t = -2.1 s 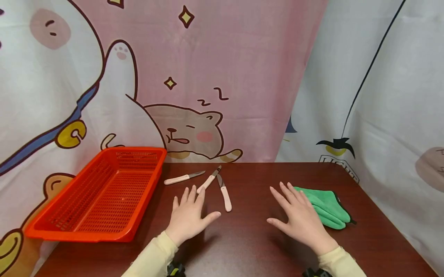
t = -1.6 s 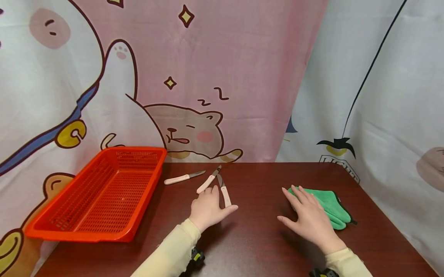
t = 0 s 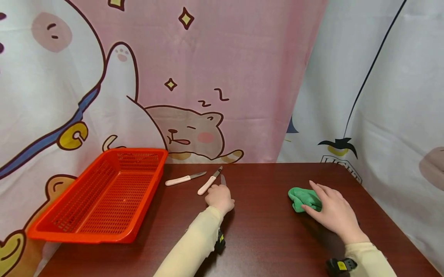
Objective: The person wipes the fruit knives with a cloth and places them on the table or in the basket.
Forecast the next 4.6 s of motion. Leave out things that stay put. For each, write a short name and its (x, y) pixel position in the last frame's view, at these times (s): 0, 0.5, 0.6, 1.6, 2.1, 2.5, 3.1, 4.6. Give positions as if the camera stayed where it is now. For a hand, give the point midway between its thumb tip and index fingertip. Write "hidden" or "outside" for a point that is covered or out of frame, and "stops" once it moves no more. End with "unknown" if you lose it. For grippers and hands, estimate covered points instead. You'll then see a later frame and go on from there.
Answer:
fruit knife with pale pink handle: (223, 182) (230, 187) (230, 186) (229, 196) (229, 196) (230, 196) (233, 195) (225, 189)
green cloth: (309, 201) (309, 201) (309, 201) (305, 202) (304, 202) (304, 202) (304, 203) (272, 191)
right hand: (312, 195) (312, 194) (311, 194) (307, 197) (304, 201) (305, 203) (309, 202) (282, 187)

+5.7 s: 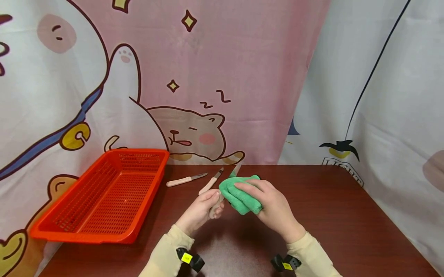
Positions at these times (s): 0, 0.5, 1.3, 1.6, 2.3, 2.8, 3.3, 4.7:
green cloth: (241, 195) (237, 196) (243, 185) (249, 181) (264, 176) (252, 184) (240, 193) (249, 181)
right hand: (247, 193) (241, 196) (252, 183) (259, 179) (273, 176) (262, 183) (246, 191) (258, 180)

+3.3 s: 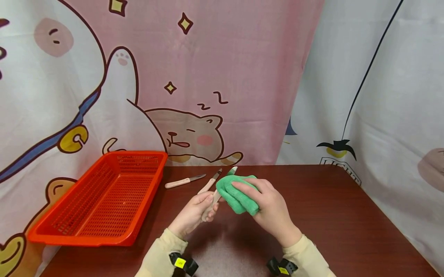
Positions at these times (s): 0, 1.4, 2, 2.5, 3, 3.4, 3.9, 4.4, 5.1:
green cloth: (238, 194) (247, 182) (259, 176) (254, 182) (242, 193) (238, 196) (238, 197) (241, 191) (251, 185)
right hand: (244, 192) (256, 181) (270, 176) (265, 182) (250, 191) (245, 194) (243, 194) (249, 189) (262, 183)

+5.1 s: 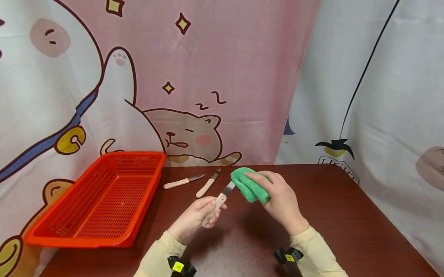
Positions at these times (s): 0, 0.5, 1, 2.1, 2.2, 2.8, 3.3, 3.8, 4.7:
fruit knife with pale pink handle: (222, 199) (217, 198) (214, 196) (211, 182) (211, 182) (219, 184) (221, 186) (223, 186) (217, 185)
green cloth: (250, 185) (260, 181) (265, 181) (266, 183) (265, 183) (249, 189) (238, 193) (250, 186) (264, 180)
left hand: (226, 206) (223, 205) (220, 202) (209, 190) (209, 189) (213, 185) (219, 186) (219, 188) (213, 187)
right hand: (261, 183) (270, 180) (275, 180) (277, 183) (277, 183) (259, 188) (245, 191) (258, 186) (275, 180)

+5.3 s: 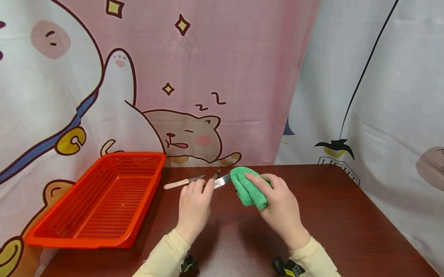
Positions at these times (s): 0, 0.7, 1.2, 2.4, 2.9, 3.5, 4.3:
green cloth: (249, 187) (238, 191) (250, 184) (256, 183) (242, 192) (239, 192) (254, 183)
left hand: (214, 186) (220, 185) (221, 185) (219, 186) (221, 185) stops
right hand: (259, 187) (245, 190) (260, 184) (267, 183) (250, 191) (247, 191) (264, 183)

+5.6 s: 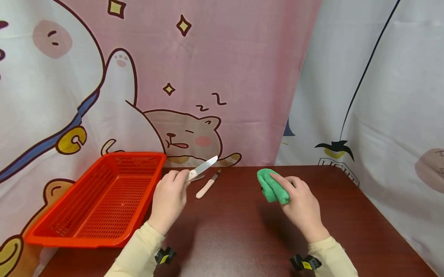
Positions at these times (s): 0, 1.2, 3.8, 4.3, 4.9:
fruit knife with pale pink handle: (194, 173) (123, 158) (119, 191) (115, 195) (115, 195)
green cloth: (273, 186) (282, 188) (281, 190) (283, 191) (286, 191)
left hand: (192, 178) (126, 161) (121, 196) (122, 180) (126, 167)
right hand: (284, 186) (292, 189) (291, 190) (292, 191) (295, 191)

